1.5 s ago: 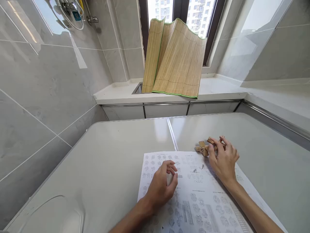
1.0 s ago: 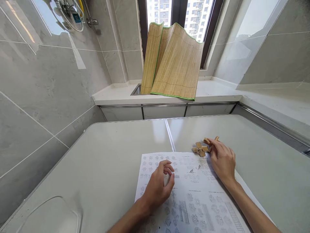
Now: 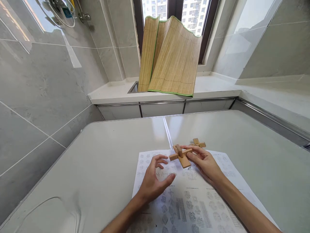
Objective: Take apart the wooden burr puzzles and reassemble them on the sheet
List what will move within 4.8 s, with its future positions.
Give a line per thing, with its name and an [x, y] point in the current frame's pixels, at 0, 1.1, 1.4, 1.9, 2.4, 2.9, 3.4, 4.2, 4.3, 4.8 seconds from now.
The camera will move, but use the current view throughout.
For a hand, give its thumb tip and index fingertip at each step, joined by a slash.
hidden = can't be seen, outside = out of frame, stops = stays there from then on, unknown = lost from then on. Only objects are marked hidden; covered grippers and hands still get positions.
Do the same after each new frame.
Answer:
reddish flat wooden piece with C-shaped notch: [184, 161] [173, 174] [173, 174] [169, 168] [169, 170] [173, 176] [172, 176] [171, 176] [171, 176] [170, 179]
flat wooden piece with oval slot: [179, 151] [171, 166] [172, 168] [170, 175] [171, 177] [170, 166] [169, 166] [168, 166] [168, 166] [166, 166]
flat wooden piece with narrow side notch: [184, 153] [167, 170] [167, 171] [175, 168] [176, 169] [175, 168] [174, 168] stops
left hand: [172, 175]/[167, 159] [178, 184]/[168, 160] [179, 186]/[169, 157] [175, 186]/[169, 158] [176, 186]/[170, 161] [181, 187]/[170, 160] [179, 185]/[169, 159] [179, 184]/[168, 159] [179, 185]/[168, 158] [170, 169]/[171, 167]
right hand: [187, 153]/[184, 148] [176, 167]/[176, 167] [176, 166]/[176, 168] [176, 169]/[176, 171] [176, 170]/[180, 177] [178, 169]/[179, 175] [176, 169]/[177, 177] [176, 169]/[175, 175] [176, 169]/[175, 176] [176, 171]/[173, 176]

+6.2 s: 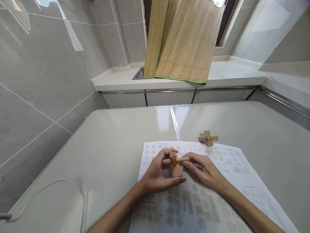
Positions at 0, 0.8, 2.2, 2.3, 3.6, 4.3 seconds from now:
reddish flat wooden piece with C-shaped notch: [176, 170] [178, 168] [179, 167] [179, 167] [158, 146] [158, 150]
flat wooden piece with oval slot: [173, 159] [175, 157] [177, 154] [177, 155] [181, 149] [180, 149]
flat wooden piece with narrow side notch: [180, 161] [181, 159] [180, 158] [181, 158] [185, 150] [185, 150]
left hand: [186, 183]/[177, 162] [186, 178]/[179, 157] [185, 175]/[177, 152] [184, 175]/[176, 152] [164, 152]/[154, 141] [163, 158]/[164, 147]
right hand: [183, 162]/[178, 165] [186, 159]/[179, 162] [185, 160]/[183, 168] [186, 160]/[184, 169] [191, 148]/[193, 161] [191, 148]/[192, 162]

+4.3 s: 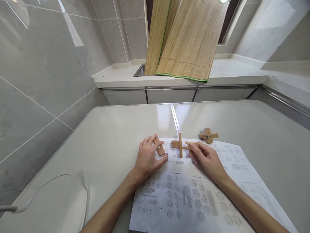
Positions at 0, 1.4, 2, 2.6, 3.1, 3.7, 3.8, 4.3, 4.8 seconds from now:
reddish flat wooden piece with C-shaped notch: [159, 146] [148, 146] stops
flat wooden piece with oval slot: [181, 146] [173, 157] [179, 161] [172, 155] [172, 155] [170, 154] [170, 155] [168, 154] [171, 149]
flat wooden piece with narrow side notch: [185, 146] [181, 156] [186, 157] [184, 153] [183, 152] [182, 152] [182, 152] [182, 153] [185, 145]
left hand: [163, 154]/[164, 143] [181, 164]/[179, 160] [174, 164]/[182, 155] [170, 150]/[175, 147] [170, 151]/[175, 148] [170, 150]/[174, 148] [171, 150]/[173, 148] [170, 148]/[171, 149] [171, 148]/[173, 146]
right hand: [191, 144]/[192, 158] [185, 156]/[181, 162] [188, 154]/[181, 161] [189, 151]/[190, 164] [189, 150]/[192, 164] [190, 149]/[195, 163] [189, 149]/[195, 164] [189, 151]/[191, 163] [192, 144]/[194, 157]

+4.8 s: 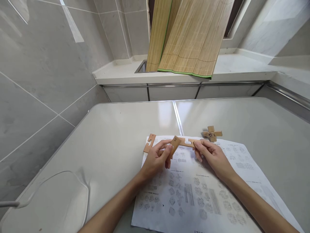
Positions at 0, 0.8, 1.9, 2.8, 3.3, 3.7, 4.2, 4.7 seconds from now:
flat wooden piece with oval slot: [173, 147] [176, 150] hidden [161, 144] [158, 144] stops
flat wooden piece with narrow side notch: [187, 143] [188, 159] [178, 163] [166, 146] [164, 145] stops
left hand: [173, 145]/[175, 144] [172, 152]/[180, 144] [184, 170]/[185, 154] [170, 150]/[162, 136] [172, 153]/[172, 140] [177, 170]/[180, 168] [176, 171]/[174, 176] [173, 171]/[174, 174]
right hand: [195, 142]/[197, 154] [190, 147]/[188, 148] [188, 151]/[183, 151] stops

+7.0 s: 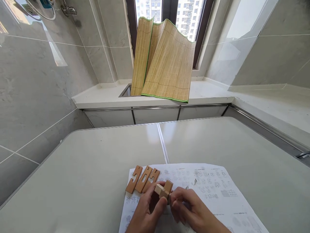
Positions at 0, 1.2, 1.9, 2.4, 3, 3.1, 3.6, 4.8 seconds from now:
pale notched wooden block: [167, 188] [167, 198] [170, 195] [166, 188] [172, 197] [171, 197] [172, 187] hidden
tan notched wooden block: [161, 190] [161, 199] [161, 193] [157, 187] [157, 187] [157, 187] [157, 187] [165, 191]
brown notched wooden block: hidden [167, 206] [170, 207] [165, 197] [160, 194] [160, 194] [159, 194] [169, 202]
left hand: [165, 197]/[167, 184] [168, 221]/[159, 184] [171, 217]/[164, 186] [169, 206]/[162, 182] [163, 200]/[157, 178] [162, 200]/[156, 178] [160, 198]/[155, 177] [172, 210]/[161, 180]
right hand: [173, 202]/[174, 209] [169, 203]/[165, 207] [169, 198]/[164, 197] [166, 210]/[169, 180] [174, 207]/[168, 183] [174, 206]/[169, 182] [172, 195]/[170, 176] [173, 198]/[169, 193]

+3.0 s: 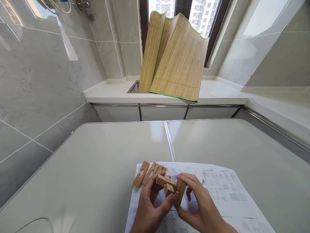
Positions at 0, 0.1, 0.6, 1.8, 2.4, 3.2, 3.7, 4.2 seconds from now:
pale notched wooden block: [180, 193] [179, 193] [179, 183] hidden [179, 183] [179, 183] [179, 183] [181, 186]
tan notched wooden block: [166, 182] [165, 181] [165, 182] [173, 187] [187, 166] [190, 186] [187, 185] [186, 188]
brown notched wooden block: [169, 189] [168, 189] [167, 188] [177, 197] [174, 189] [166, 185] [174, 192] [175, 195]
left hand: [172, 194]/[165, 174] [170, 195]/[164, 174] [169, 192]/[163, 173] [180, 205]/[170, 176] [176, 203]/[171, 174] [165, 192]/[167, 170] [170, 201]/[175, 175] [173, 205]/[180, 180]
right hand: [181, 202]/[177, 179] [181, 202]/[178, 178] [178, 192]/[178, 172] [181, 194]/[177, 189] [193, 172]/[188, 167] [191, 170]/[196, 184] [187, 172]/[182, 175] [185, 177]/[179, 178]

